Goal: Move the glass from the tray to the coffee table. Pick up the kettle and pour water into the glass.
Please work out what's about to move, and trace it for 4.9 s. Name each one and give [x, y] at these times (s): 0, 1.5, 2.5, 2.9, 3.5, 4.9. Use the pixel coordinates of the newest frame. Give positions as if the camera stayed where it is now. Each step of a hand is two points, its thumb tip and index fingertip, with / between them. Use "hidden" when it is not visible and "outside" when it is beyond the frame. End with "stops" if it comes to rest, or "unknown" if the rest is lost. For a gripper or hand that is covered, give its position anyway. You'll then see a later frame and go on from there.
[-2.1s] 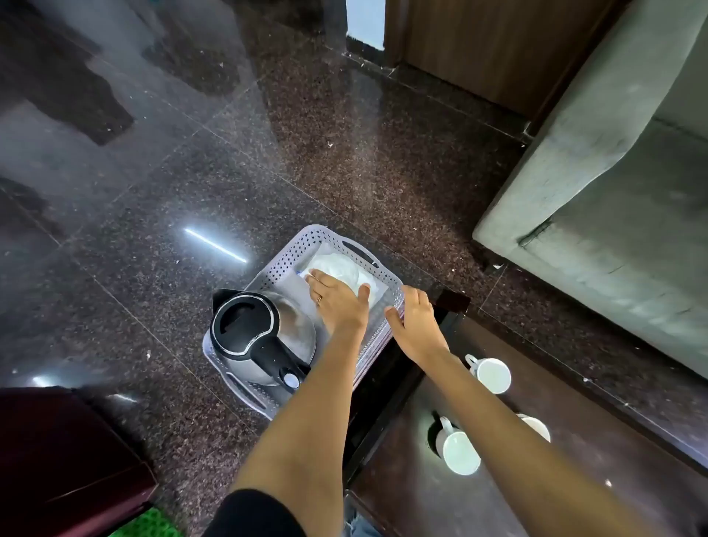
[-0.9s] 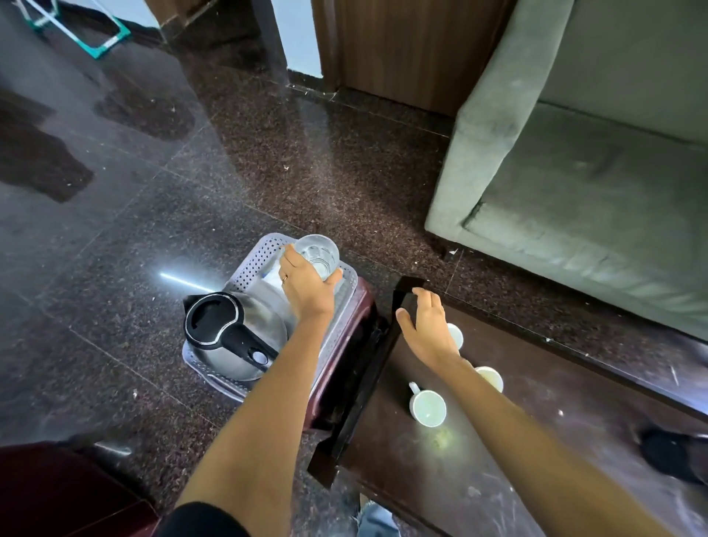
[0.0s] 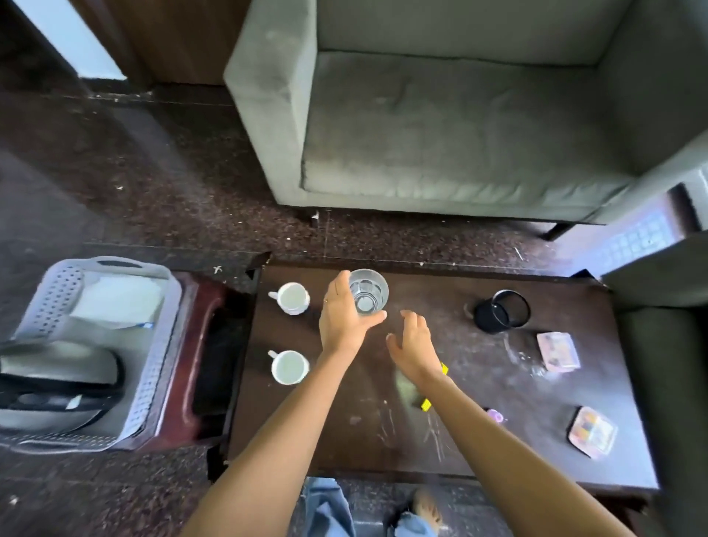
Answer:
clear drinking glass: [367, 292] [426, 316] stops
steel kettle with black handle: [53, 387] [53, 387] [53, 387] [82, 371] [91, 336] [480, 383]
left hand: [387, 314]/[350, 276] [425, 315]/[392, 285] [21, 408]/[61, 417] outside/[7, 456] outside [426, 364]/[428, 362]
right hand: [392, 336]/[404, 315] [436, 360]/[441, 350] [85, 367]/[100, 359] [11, 378]/[42, 408] [29, 346]/[48, 385] [506, 364]/[539, 404]

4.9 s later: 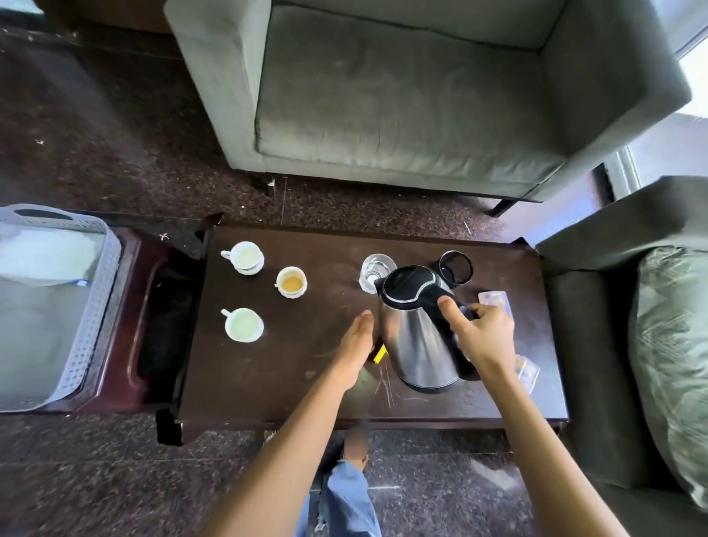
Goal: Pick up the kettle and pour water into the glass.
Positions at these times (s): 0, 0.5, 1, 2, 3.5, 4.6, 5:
steel kettle with black handle: [423, 329] [432, 319] [437, 319] [441, 312] [449, 316] [434, 317] [413, 318]
left hand: [373, 311]/[376, 311] [385, 291]/[396, 302] [385, 279]/[394, 304] [383, 276]/[399, 305] [393, 280]/[402, 307] [386, 280]/[394, 305] [356, 280]/[381, 294]
right hand: [442, 299]/[469, 334] [438, 261]/[458, 294] [425, 243]/[445, 271] [415, 233]/[441, 255] [425, 235]/[453, 256] [429, 253]/[448, 279] [448, 288]/[453, 325]

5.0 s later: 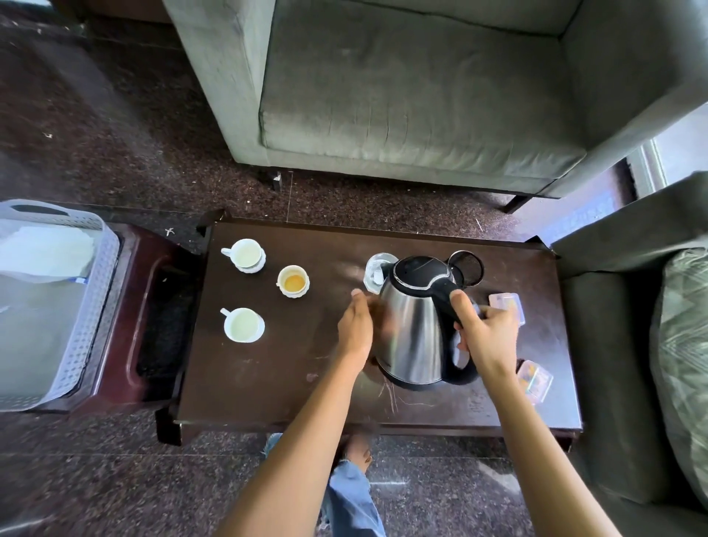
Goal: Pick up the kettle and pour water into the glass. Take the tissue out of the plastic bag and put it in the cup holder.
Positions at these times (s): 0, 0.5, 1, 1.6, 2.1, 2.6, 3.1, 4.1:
steel kettle with black handle: [418, 323] [302, 275] [81, 271] outside outside [15, 327] stops
clear plastic bag with blue zip: [46, 255] [46, 255] [46, 255] [46, 255] [46, 255] [46, 255] [40, 253] [258, 261]
white tissues: [48, 251] [48, 251] [48, 251] [48, 251] [48, 251] [48, 251] [41, 245] [286, 235]
left hand: [357, 282]/[385, 297] [174, 291]/[205, 285] outside outside outside [61, 334]/[63, 325] [80, 306]/[83, 298] [207, 275]/[212, 271]
right hand: [455, 294]/[460, 334] [330, 273]/[350, 313] [9, 263]/[92, 290] outside outside [81, 286]/[78, 279] [68, 278]/[75, 271] [326, 255]/[321, 253]

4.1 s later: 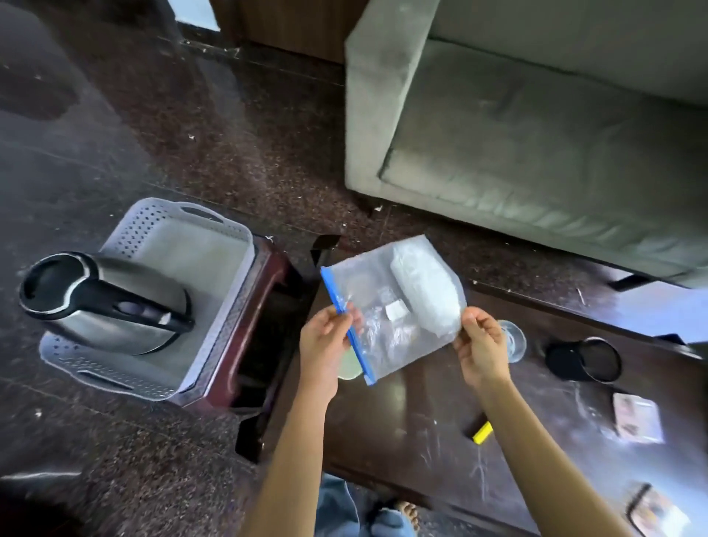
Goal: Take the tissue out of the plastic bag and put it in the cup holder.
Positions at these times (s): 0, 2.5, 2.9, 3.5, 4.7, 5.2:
clear plastic bag with blue zip: [393, 308] [483, 417] [488, 418] [473, 409] stops
white tissues: [427, 288] [443, 399] [446, 405] [468, 399] [469, 384] [463, 372]
left hand: [351, 316]/[357, 313] [437, 386]/[435, 369] [444, 384]/[446, 373] [407, 364]/[410, 371] [458, 367]/[480, 373] [449, 354]/[469, 366]

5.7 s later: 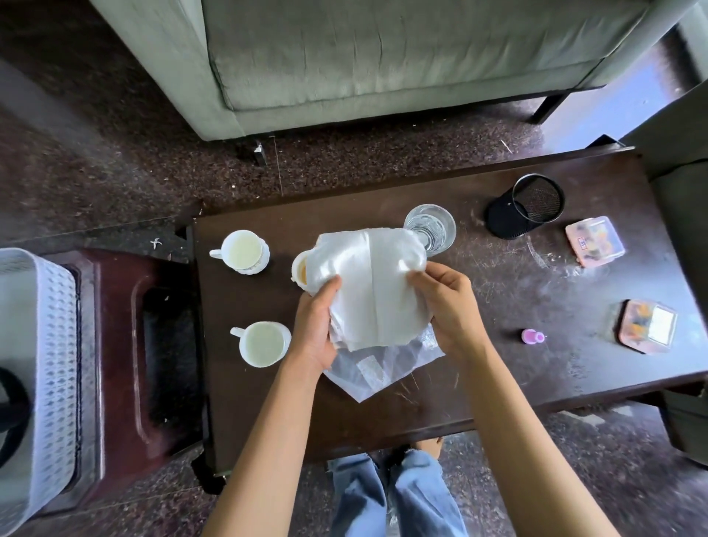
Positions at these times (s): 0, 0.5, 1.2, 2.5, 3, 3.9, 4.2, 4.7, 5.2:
white tissues: [370, 288] [374, 274] [370, 269] [389, 275] [383, 286] [386, 284] [380, 283] [376, 282] [407, 274]
left hand: [347, 277]/[349, 269] [347, 254]/[375, 260] [355, 256]/[386, 269] [370, 263]/[365, 254] [365, 279]/[361, 263] [365, 260]/[399, 270] [379, 256]/[403, 266] [358, 251]/[388, 258] [419, 280]/[420, 256]
right hand: [410, 279]/[399, 279] [390, 275]/[383, 262] [377, 270]/[378, 282] [422, 273]/[416, 249] [409, 293]/[401, 258] [360, 280]/[383, 260] [376, 275]/[378, 274] [378, 272]/[375, 265] [403, 259]/[404, 263]

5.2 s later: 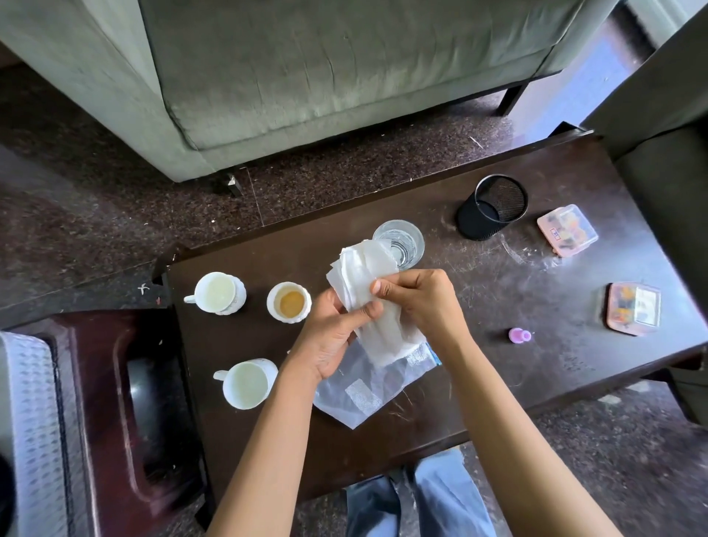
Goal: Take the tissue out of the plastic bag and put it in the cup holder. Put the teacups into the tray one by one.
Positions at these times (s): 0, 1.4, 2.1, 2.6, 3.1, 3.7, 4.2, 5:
white tissues: [374, 299] [525, 162] [500, 181] [495, 189] [506, 188] [506, 188] [506, 188] hidden
white teacup with amber inside: [289, 302] [289, 302] [289, 302] [289, 302] [289, 302] [289, 302] [286, 305] [96, 316]
left hand: [386, 304]/[385, 279] [506, 168]/[497, 164] [495, 198]/[483, 203] [496, 198]/[481, 208] [492, 193]/[475, 196] [319, 277]/[317, 274] [231, 330]/[236, 329] [7, 379]/outside
right hand: [368, 284]/[370, 288] [544, 171]/[549, 161] [510, 200]/[522, 205] [506, 206]/[513, 205] [533, 196]/[542, 182] [369, 285]/[365, 263] [283, 335]/[276, 278] [80, 346]/[67, 292]

